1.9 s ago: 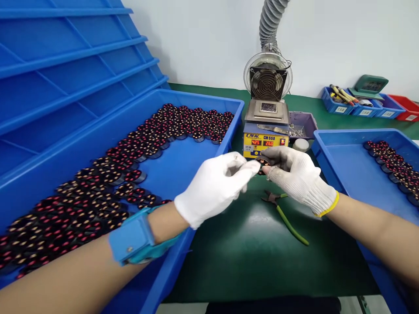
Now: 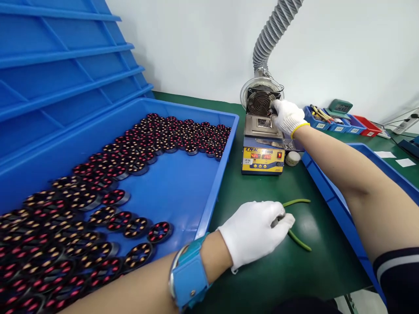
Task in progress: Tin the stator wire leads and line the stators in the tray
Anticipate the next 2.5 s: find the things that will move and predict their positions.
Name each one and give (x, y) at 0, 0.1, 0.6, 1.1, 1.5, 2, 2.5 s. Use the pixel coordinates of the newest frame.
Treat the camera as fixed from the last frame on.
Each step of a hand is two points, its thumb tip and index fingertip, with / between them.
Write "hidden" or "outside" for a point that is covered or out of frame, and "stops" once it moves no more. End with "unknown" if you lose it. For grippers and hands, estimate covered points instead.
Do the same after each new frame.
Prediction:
round black wound stator: (272, 110) (271, 111) (270, 105) (257, 157) (265, 165) (275, 114) (271, 118)
left hand: (291, 218)/(280, 229) (291, 218)/(279, 230) (291, 214)/(281, 223) (266, 170)/(256, 163) (266, 172)/(259, 168) (275, 184)/(270, 184) (275, 187)/(271, 188)
right hand: (272, 115)/(272, 109) (271, 118)/(270, 110) (270, 112)/(269, 106) (258, 160)/(256, 141) (266, 160)/(259, 158) (274, 117)/(274, 117) (272, 119)/(274, 120)

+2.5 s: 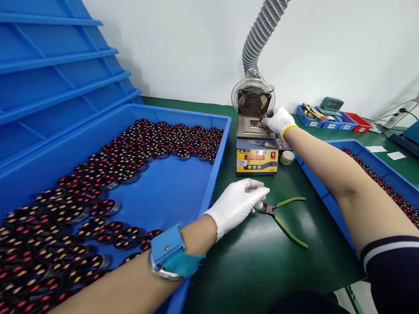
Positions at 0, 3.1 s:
left hand: (269, 188)/(266, 189) (276, 194)/(268, 187)
right hand: (265, 120)/(266, 121) (268, 197)/(259, 174)

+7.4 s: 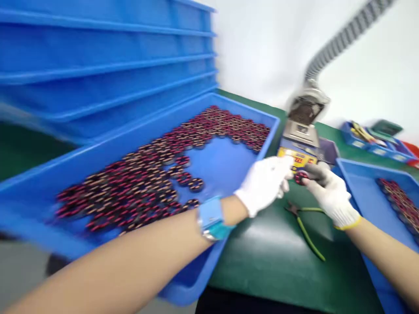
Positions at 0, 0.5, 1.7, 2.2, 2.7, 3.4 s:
round black wound stator: (301, 177) (305, 182) (305, 177) (316, 111) (306, 119) hidden
left hand: (296, 154)/(292, 173) (309, 167)/(295, 182) (309, 178)/(296, 191) (298, 219)/(283, 222) (296, 219)/(282, 222) (298, 169)/(290, 164)
right hand: (306, 180)/(309, 170) (306, 184)/(302, 169) (311, 178)/(308, 162) (316, 121)/(316, 112) (310, 126)/(307, 118) unknown

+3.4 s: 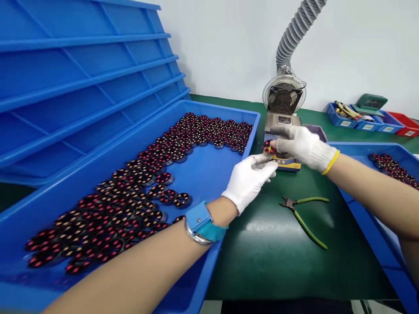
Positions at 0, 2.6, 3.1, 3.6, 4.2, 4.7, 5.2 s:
round black wound stator: (180, 221) hidden hidden hidden (234, 207) (282, 197) (298, 191)

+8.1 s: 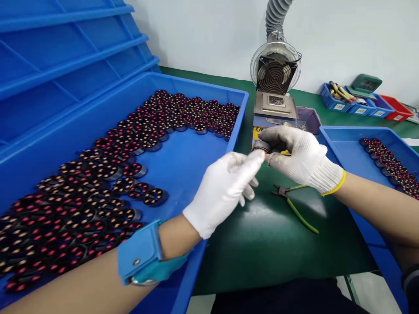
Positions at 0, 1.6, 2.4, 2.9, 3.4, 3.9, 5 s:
round black wound stator: (261, 148) (277, 83) (260, 146) (282, 85) (280, 89) (295, 84) outside
left hand: (257, 154)/(252, 169) (277, 180)/(274, 181) (260, 160)/(254, 154) (267, 163)/(262, 160) (270, 166)/(264, 163) (273, 167)/(264, 165) unknown
right hand: (267, 156)/(255, 138) (280, 95)/(276, 82) (259, 140)/(254, 139) (280, 86)/(281, 84) (279, 91)/(278, 89) (298, 82)/(297, 86) outside

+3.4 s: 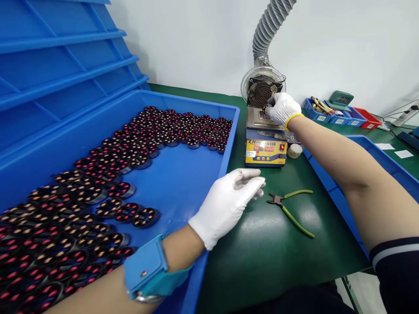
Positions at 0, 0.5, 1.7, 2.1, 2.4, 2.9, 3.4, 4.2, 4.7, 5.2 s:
round black wound stator: (270, 106) (283, 101) outside hidden hidden hidden hidden hidden hidden hidden
round black wound stator: hidden hidden hidden hidden hidden (193, 220) (260, 190) (261, 192) (272, 185) (276, 177)
right hand: (268, 107)/(268, 105) (285, 100)/(284, 103) outside unknown

